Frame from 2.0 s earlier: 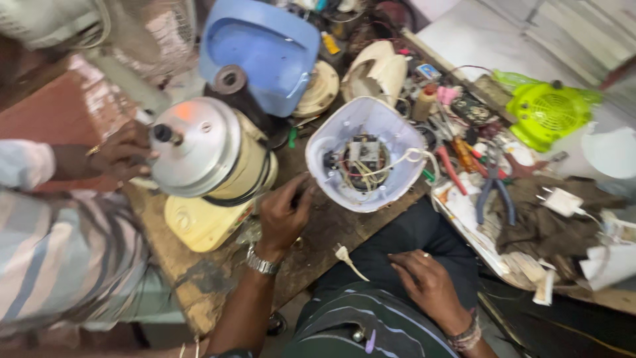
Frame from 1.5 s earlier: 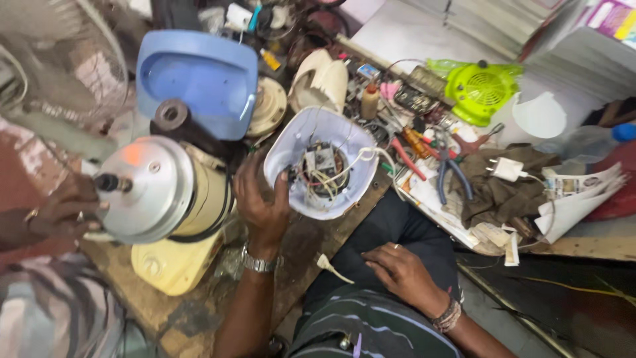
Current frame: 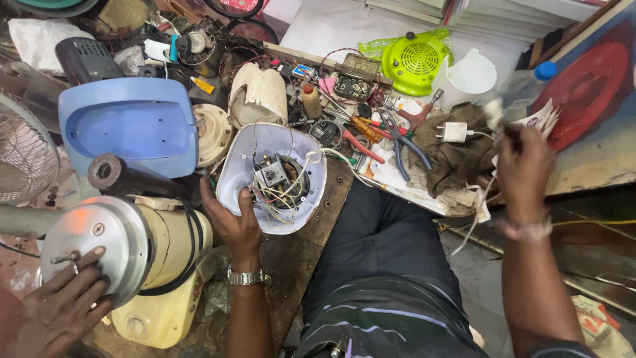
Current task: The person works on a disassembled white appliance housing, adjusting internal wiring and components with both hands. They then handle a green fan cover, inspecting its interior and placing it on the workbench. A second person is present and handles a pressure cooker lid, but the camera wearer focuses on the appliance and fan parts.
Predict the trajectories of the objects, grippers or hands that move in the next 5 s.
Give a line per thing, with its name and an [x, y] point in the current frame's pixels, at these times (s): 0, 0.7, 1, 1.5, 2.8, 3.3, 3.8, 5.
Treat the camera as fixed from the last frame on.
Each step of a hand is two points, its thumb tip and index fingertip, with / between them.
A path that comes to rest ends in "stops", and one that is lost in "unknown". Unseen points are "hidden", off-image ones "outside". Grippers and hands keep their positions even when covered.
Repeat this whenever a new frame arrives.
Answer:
white appliance housing with motor and wiring: [272, 179] [274, 169] [277, 165] [281, 160] [286, 190] stops
lime green vented cover: [415, 63] [417, 37] [415, 36] [416, 32] [229, 152] [232, 136] [238, 138] [257, 131]
white power cord with plug: [493, 139] [354, 158] stops
left hand: [245, 189]/[202, 178] [242, 176]/[212, 162] [245, 172]/[218, 156] [250, 164]/[222, 148] [187, 151]/[186, 142] [191, 154]/[181, 136] [198, 157]/[188, 141] [212, 149]/[202, 137]
right hand: [493, 144]/[496, 136] [399, 55]/[407, 42] [393, 39]/[395, 29] [391, 32]/[394, 32] [309, 117]/[293, 89] [291, 159]/[284, 139] [290, 134]/[284, 135] [305, 115]/[300, 114]

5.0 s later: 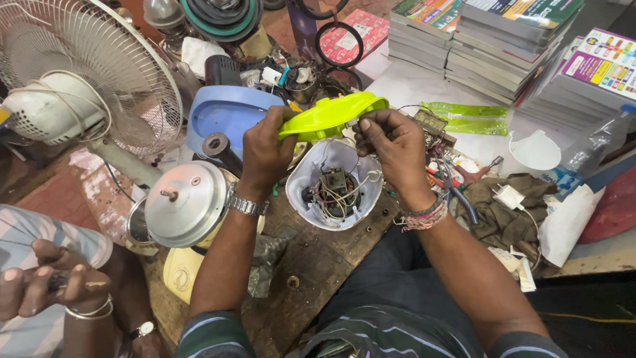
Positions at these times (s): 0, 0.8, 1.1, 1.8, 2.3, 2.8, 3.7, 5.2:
lime green vented cover: [332, 116] [328, 120] [334, 114] [339, 114] [341, 112] [341, 109] [347, 111] [305, 111]
left hand: [295, 128]/[292, 116] [295, 128]/[289, 117] [297, 126]/[292, 113] [299, 124]/[297, 111] [302, 124]/[298, 112] [303, 124]/[298, 111] [308, 127]/[302, 115] [272, 128]/[271, 111]
right hand: [367, 123]/[363, 122] [379, 116]/[381, 109] [367, 135]/[378, 117] [368, 137]/[368, 132] [363, 129]/[363, 128] [377, 122]/[377, 121] [368, 130]/[369, 125] [361, 151]/[355, 143]

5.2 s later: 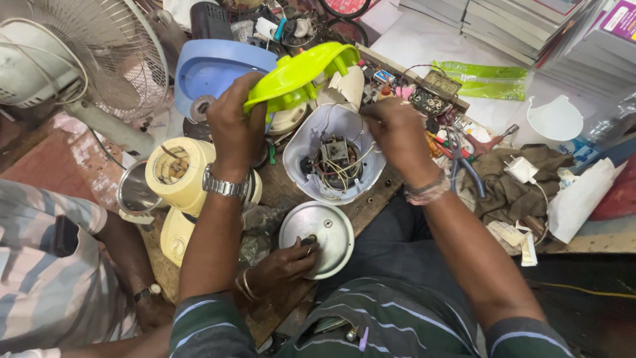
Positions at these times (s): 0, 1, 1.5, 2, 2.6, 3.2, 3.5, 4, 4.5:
lime green vented cover: [301, 77] [321, 83] [323, 86] [321, 91] [323, 94] [325, 96] [325, 97] [327, 101] [320, 104]
left hand: [264, 96]/[261, 76] [281, 100]/[284, 78] [281, 102]/[287, 79] [278, 107]/[287, 90] [281, 110]/[291, 92] [288, 110]/[293, 96] [288, 109]/[294, 97] [289, 115]/[296, 101] [289, 118]/[290, 106]
right hand: [364, 122]/[357, 113] [363, 132]/[361, 124] [353, 130]/[354, 121] [346, 125]/[348, 115] [347, 117]/[344, 111] [348, 116]/[344, 114] [348, 116]/[342, 113] [343, 118]/[345, 126] [341, 123]/[346, 124]

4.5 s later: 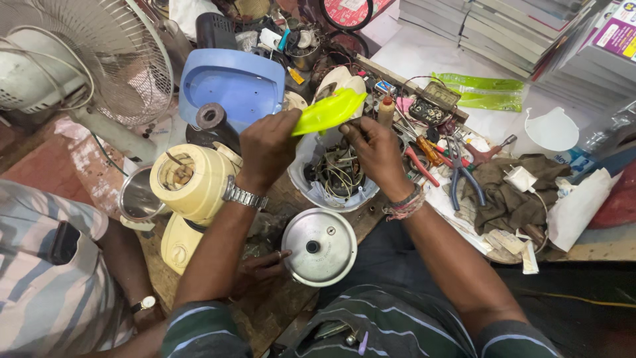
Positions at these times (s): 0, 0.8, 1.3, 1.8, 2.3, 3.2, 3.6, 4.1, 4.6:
lime green vented cover: [328, 112] [327, 108] [325, 107] [323, 103] [319, 102] [323, 95] [322, 96] [330, 99] [327, 100]
left hand: [296, 125]/[298, 114] [294, 120]/[296, 106] [291, 119]/[295, 102] [290, 115]/[293, 96] [285, 114]/[286, 92] [291, 108]/[291, 87] [290, 109]/[290, 87] [297, 114]/[301, 98] [292, 120]/[296, 99]
right hand: [347, 130]/[352, 132] [356, 112]/[354, 110] [356, 116]/[355, 116] [350, 110]/[349, 111] [365, 103]/[367, 98] [349, 111]/[348, 114] [349, 108]/[346, 112] [354, 109]/[355, 109] [348, 112]/[348, 109]

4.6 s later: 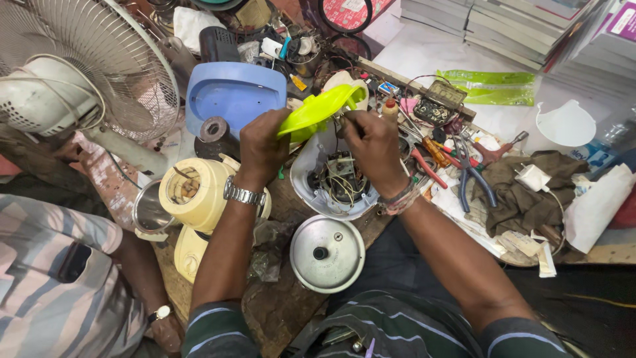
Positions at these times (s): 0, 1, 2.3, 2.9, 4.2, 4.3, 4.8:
white appliance housing with motor and wiring: [337, 175] [337, 175] [337, 175] hidden [348, 203] [344, 208] [341, 188]
lime green vented cover: [322, 110] [314, 129] [346, 165] [340, 165] [345, 156] [345, 159] [345, 169]
left hand: [288, 131]/[290, 112] [292, 149]/[299, 140] [292, 168]/[293, 161] [289, 178]/[287, 174] [292, 156]/[293, 142] [293, 162]/[292, 145] [302, 178]/[295, 158]
right hand: [344, 122]/[344, 118] [366, 206]/[373, 175] [400, 175]/[399, 162] [392, 158]/[390, 148] [390, 185]/[392, 132] [390, 188]/[391, 135] [391, 200]/[388, 147]

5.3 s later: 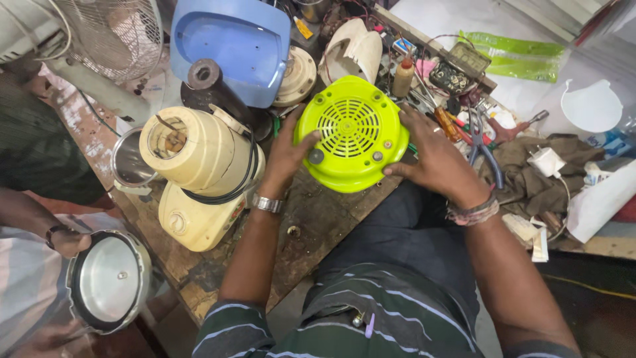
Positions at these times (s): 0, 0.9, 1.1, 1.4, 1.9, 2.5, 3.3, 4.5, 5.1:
white appliance housing with motor and wiring: [348, 155] [345, 149] [338, 156] [339, 161] [345, 152] [356, 146] [357, 190] [357, 163] [355, 176]
lime green vented cover: [351, 134] [346, 133] [339, 141] [340, 142] [346, 136] [358, 126] [357, 136] [357, 160] [354, 179]
white power cord with plug: [431, 183] [431, 183] [431, 183] [431, 183] [413, 172] [435, 131] hidden hidden hidden
left hand: [317, 134]/[303, 107] [317, 127]/[311, 101] [313, 120]/[311, 94] [319, 123]/[320, 87] [344, 201]/[384, 137] [373, 180]/[369, 127] [313, 119]/[311, 106] [331, 155]/[312, 124] [326, 177]/[310, 144]
right hand: [388, 174]/[402, 113] [375, 177]/[377, 114] [358, 192]/[371, 139] [386, 191]/[407, 149] [393, 190]/[397, 179] [418, 144]/[421, 136] [383, 177]/[388, 122] [383, 209]/[413, 140] [381, 225]/[407, 166]

